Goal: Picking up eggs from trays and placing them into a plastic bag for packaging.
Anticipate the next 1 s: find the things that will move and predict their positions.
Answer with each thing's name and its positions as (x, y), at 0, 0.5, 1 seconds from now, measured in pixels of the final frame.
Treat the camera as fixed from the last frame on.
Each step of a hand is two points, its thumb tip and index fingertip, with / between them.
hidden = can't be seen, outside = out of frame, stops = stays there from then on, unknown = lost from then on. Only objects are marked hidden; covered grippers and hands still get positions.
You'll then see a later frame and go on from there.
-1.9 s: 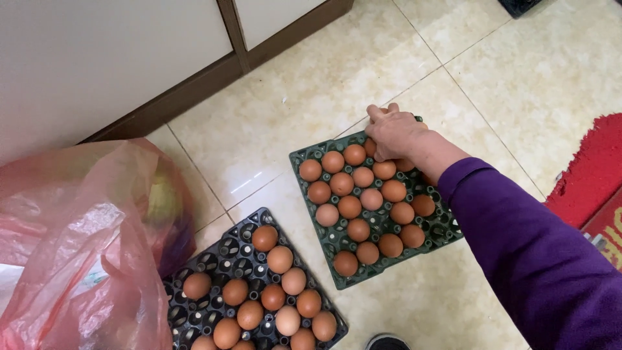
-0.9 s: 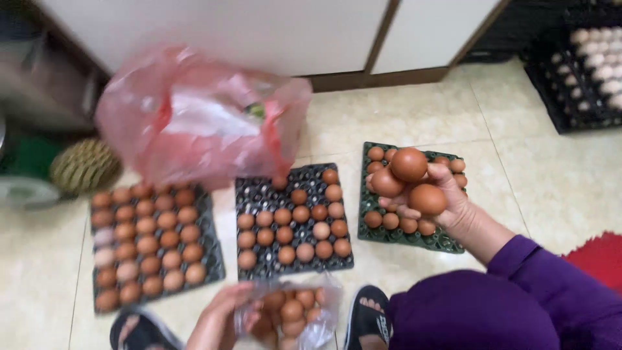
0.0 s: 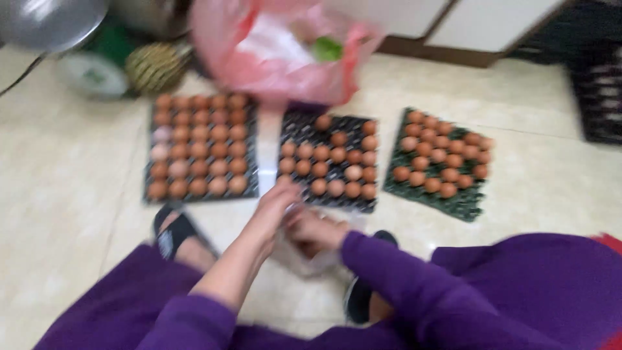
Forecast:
clear plastic bag of eggs: (316, 243) (325, 218) (303, 221)
bunch of three brown eggs: (303, 236) (300, 225) (296, 210)
left hand: (294, 194)/(299, 188) (278, 193)/(284, 188) (263, 200)/(271, 194)
right hand: (290, 226)/(288, 226) (269, 222)/(272, 227) (325, 227)/(316, 224)

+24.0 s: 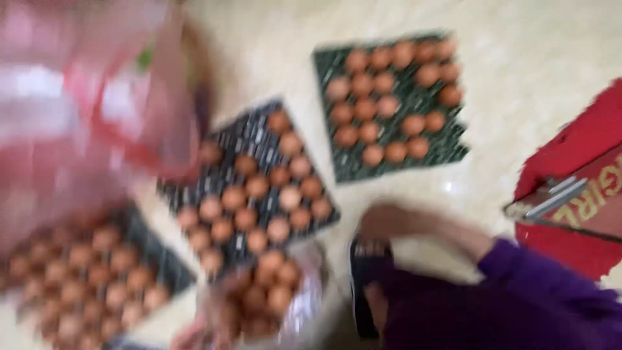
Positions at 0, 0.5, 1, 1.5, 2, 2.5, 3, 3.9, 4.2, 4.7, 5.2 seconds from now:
clear plastic bag of eggs: hidden (229, 314) outside outside outside outside outside outside outside outside outside
single brown egg: hidden hidden (70, 174) (70, 174) (70, 174) (70, 174) (70, 174) (70, 174) (70, 174) (63, 172) (33, 181)

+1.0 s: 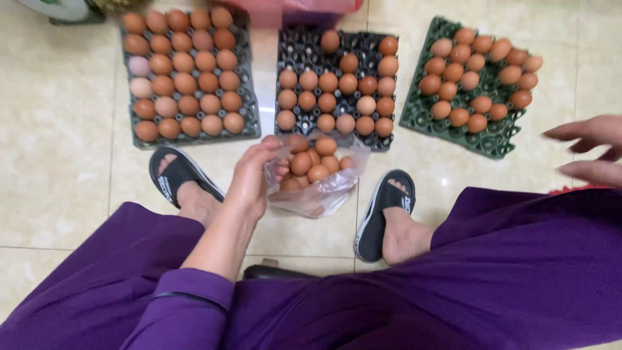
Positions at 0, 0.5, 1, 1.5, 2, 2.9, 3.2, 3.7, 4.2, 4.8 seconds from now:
clear plastic bag of eggs: (316, 175) (309, 211) (304, 213) (301, 192) (250, 215) (168, 187) (151, 175) (152, 145) (166, 145) (165, 140)
single brown egg: (222, 17) (222, 17) (222, 17) (222, 17) (222, 17) (222, 17) (222, 17) (213, 14) outside (227, 17)
left hand: (270, 155)/(277, 143) (264, 184)/(272, 170) (257, 174)/(258, 165) (250, 169)/(253, 158) (182, 155)/(179, 154) (94, 153)/(96, 147) (72, 158)/(93, 154) (119, 184)/(135, 173) (126, 191)/(144, 173) (125, 182)/(142, 166)
right hand: (572, 174)/(553, 133) (537, 178)/(540, 148) (392, 170)/(403, 144) (345, 152)/(347, 130) (291, 173)/(278, 163) (199, 148)/(206, 156) (212, 142)/(212, 146) (189, 16)/outside outside (195, 27)/(185, 13)

